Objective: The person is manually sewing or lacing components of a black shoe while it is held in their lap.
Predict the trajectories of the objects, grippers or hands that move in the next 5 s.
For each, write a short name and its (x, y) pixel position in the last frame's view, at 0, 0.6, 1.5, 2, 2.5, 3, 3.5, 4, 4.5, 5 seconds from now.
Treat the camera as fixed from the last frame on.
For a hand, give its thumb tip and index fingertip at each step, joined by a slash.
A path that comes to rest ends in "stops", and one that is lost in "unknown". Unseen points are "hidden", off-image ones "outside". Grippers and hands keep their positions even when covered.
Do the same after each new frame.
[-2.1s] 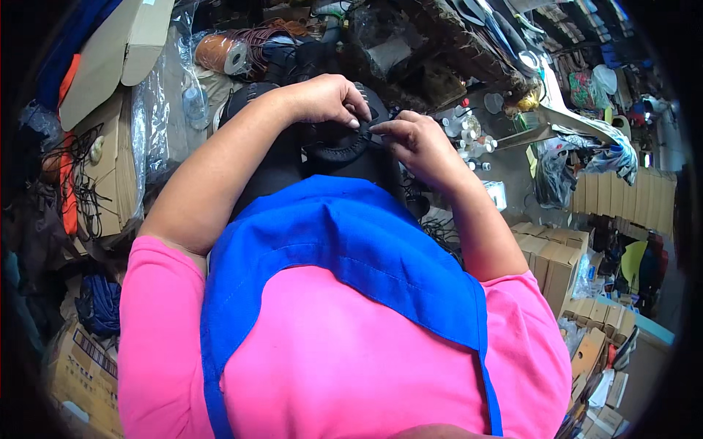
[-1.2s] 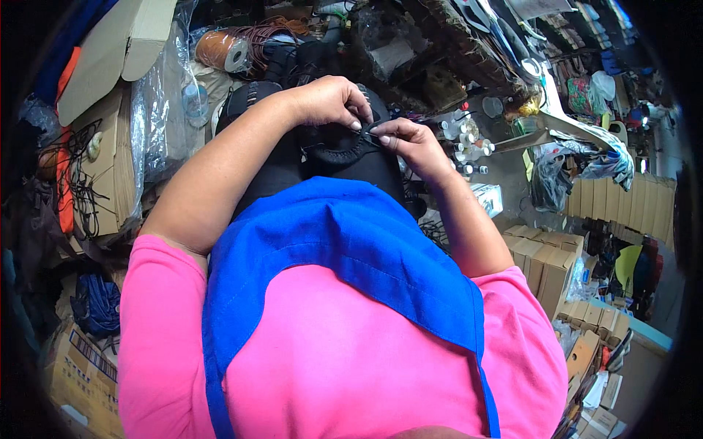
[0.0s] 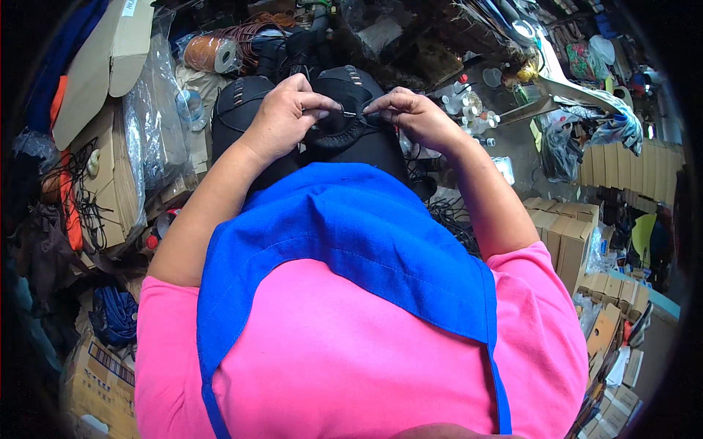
black shoe: (335, 119) (336, 119) (340, 126) (337, 125) (341, 131) (343, 124) (352, 123) (340, 114) (322, 115) (322, 115)
metal sewing needle: (348, 113) (349, 114) (362, 114) (364, 114) (357, 116) (378, 110) (386, 111) (387, 90) (389, 66) (486, 132)
long black thread: (366, 121) (366, 121) (364, 120) (365, 120) (357, 110) (361, 117) (383, 101) (348, 112) (304, 98) (302, 107)
left hand: (321, 117)/(336, 107) (325, 117)/(340, 107) (344, 111)/(338, 104) (327, 121)/(339, 106) (347, 120)/(348, 109) (331, 113)/(332, 106) (342, 112)/(342, 107) (322, 121)/(325, 114) (255, 85)/(256, 81) (338, 150)/(342, 152)
right hand: (383, 117)/(366, 113) (385, 118)/(366, 110) (376, 123)/(364, 110) (377, 125)/(365, 110) (363, 121)/(362, 113) (374, 123)/(373, 116) (409, 92)/(409, 89) (377, 116)/(370, 113) (408, 60)/(396, 60) (382, 81)/(365, 96)

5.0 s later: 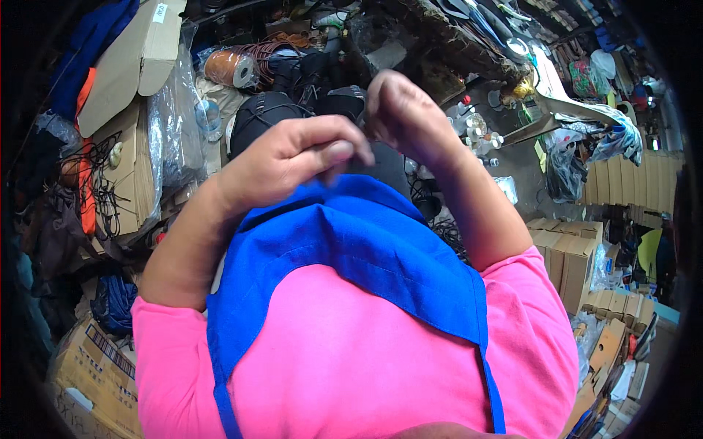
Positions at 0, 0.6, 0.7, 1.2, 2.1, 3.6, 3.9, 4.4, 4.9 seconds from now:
black shoe: (338, 108) (338, 108) (338, 108) (340, 141) (344, 137) (344, 128) (335, 122) stops
metal sewing needle: (487, 151) (529, 192) (485, 172) hidden hidden hidden hidden hidden hidden
long black thread: (313, 120) (311, 130) (321, 131) (370, 135) (366, 131) (368, 121) (338, 127) (361, 130) (329, 124)
left hand: (342, 155)/(346, 158) (51, 165)/(45, 157) (120, 129)/(114, 113) (351, 128)/(349, 117) (356, 126)/(362, 124) (334, 125)/(329, 104) (284, 116)/(284, 107) (305, 70)/(341, 91) (267, 70)/(264, 97)
right hand: (383, 97)/(369, 112) (528, 196)/(530, 192) (492, 181)/(489, 174) (401, 129)/(385, 109) (380, 137)/(377, 127) (385, 117)/(379, 120) (383, 125)/(391, 123) (382, 118)/(384, 111) (446, 96)/(443, 123)

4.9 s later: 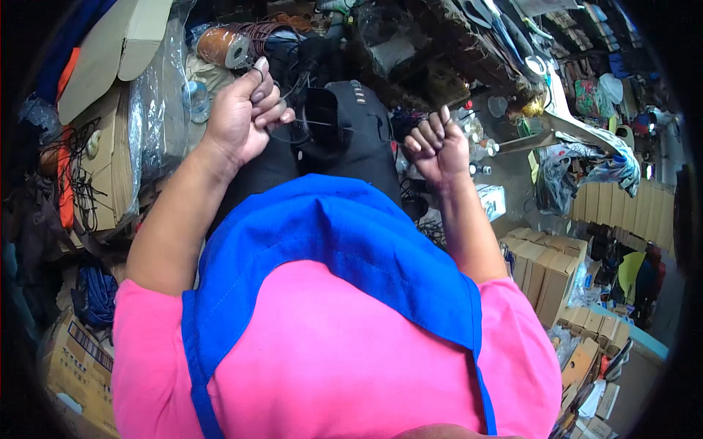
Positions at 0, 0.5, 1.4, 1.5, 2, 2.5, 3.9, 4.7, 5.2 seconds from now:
black shoe: (324, 123) (324, 123) (343, 127) (334, 122) (329, 124) (333, 135) (335, 134) (333, 128) (338, 131)
metal sewing needle: hidden hidden hidden hidden (312, 85) hidden hidden (327, 134) (341, 124)
metal sewing needle: hidden hidden hidden hidden (422, 114) (367, 128) (372, 128) hidden hidden
long black thread: (324, 124) (335, 123) (348, 120) (331, 110) (341, 120) (360, 138) (367, 137) (322, 119) (360, 134)
left hand: (261, 58)/(255, 90) (262, 128)/(272, 101) (325, 151)/(327, 137) (297, 116)/(299, 104) (307, 94)/(307, 87) (351, 120)/(355, 118) (350, 129)/(365, 122) (308, 137)/(318, 128) (323, 126)/(333, 117)
right hand: (452, 104)/(446, 132) (404, 114)/(401, 82) (358, 120)/(371, 128) (360, 116)/(378, 113) (427, 137)/(427, 140) (389, 142)/(381, 131) (385, 137)/(373, 128) (377, 165)/(363, 136) (381, 139)/(364, 129)

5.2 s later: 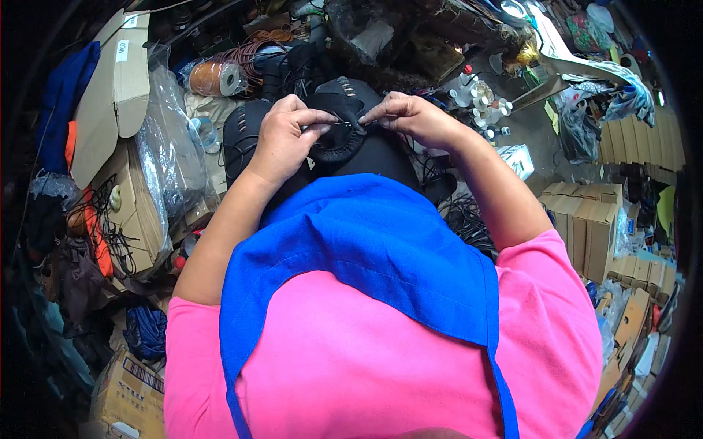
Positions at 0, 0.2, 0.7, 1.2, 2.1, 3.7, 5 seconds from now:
black shoe: (337, 131) (338, 132) (340, 132) (341, 133) (341, 137) (341, 124) (327, 118)
metal sewing needle: (338, 123) (342, 125) (344, 126) (346, 125) hidden hidden (554, 146)
long black thread: (358, 127) (359, 128) (358, 129) (357, 130) (349, 125) (338, 120) (313, 117)
left hand: (321, 129)/(328, 118) (323, 131)/(332, 120) (324, 130)/(335, 122) (332, 130)/(341, 121) (343, 129)/(342, 118) (318, 137)/(319, 134) unknown
right hand: (381, 127)/(362, 121) (380, 122)/(362, 121) (382, 125)/(363, 122) (380, 129)/(359, 123) (356, 128)/(358, 123) (371, 123)/(366, 121) (546, 148)/(548, 142)

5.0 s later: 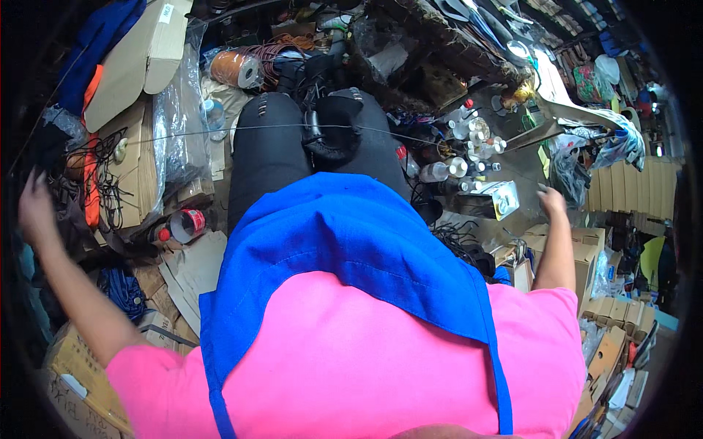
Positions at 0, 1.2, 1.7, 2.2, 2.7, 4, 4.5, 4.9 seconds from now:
black shoe: (332, 128) (341, 144) (340, 141) (336, 132) (336, 132) (336, 132) (343, 146) (339, 139)
metal sewing needle: (543, 187) hidden hidden hidden hidden hidden hidden (376, 131)
long black thread: (319, 125) (361, 134) (351, 133) (364, 126) (379, 117) (388, 136) (371, 144) (375, 148)
right hand: (534, 188)/(537, 183) (384, 142)/(373, 133) (380, 136)/(370, 133) (385, 121)/(380, 124) (422, 82)/(409, 96) (479, 118)/(471, 119) (381, 149)/(395, 148) (394, 148)/(386, 133)

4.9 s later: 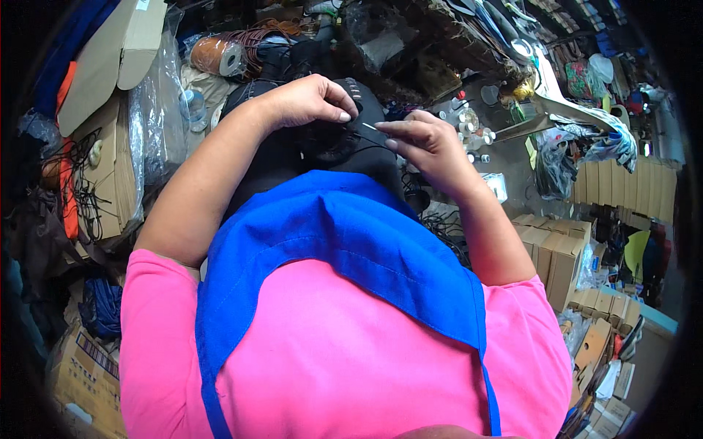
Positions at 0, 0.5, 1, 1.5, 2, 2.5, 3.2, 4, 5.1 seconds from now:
metal sewing needle: (370, 126) (360, 128) (359, 128) (356, 130) (362, 128) hidden hidden hidden hidden
long black thread: (369, 144) (363, 144) (363, 144) (361, 146) (362, 140) (343, 126) (334, 115) stops
left hand: (348, 121)/(353, 117) (341, 124)/(355, 119) (340, 124)/(356, 120) (342, 123)/(356, 119) (342, 130)/(358, 122) (315, 96)/(337, 89) (316, 138)/(323, 130) (314, 132)/(329, 125) (303, 130)/(312, 123)
right hand: (390, 145)/(382, 128) (383, 138)/(373, 129) (382, 138)/(373, 130) (379, 142)/(371, 131) (377, 135)/(365, 128) (367, 133)/(362, 124) (374, 154)/(359, 134) (375, 133)/(360, 128) (379, 146)/(362, 131)

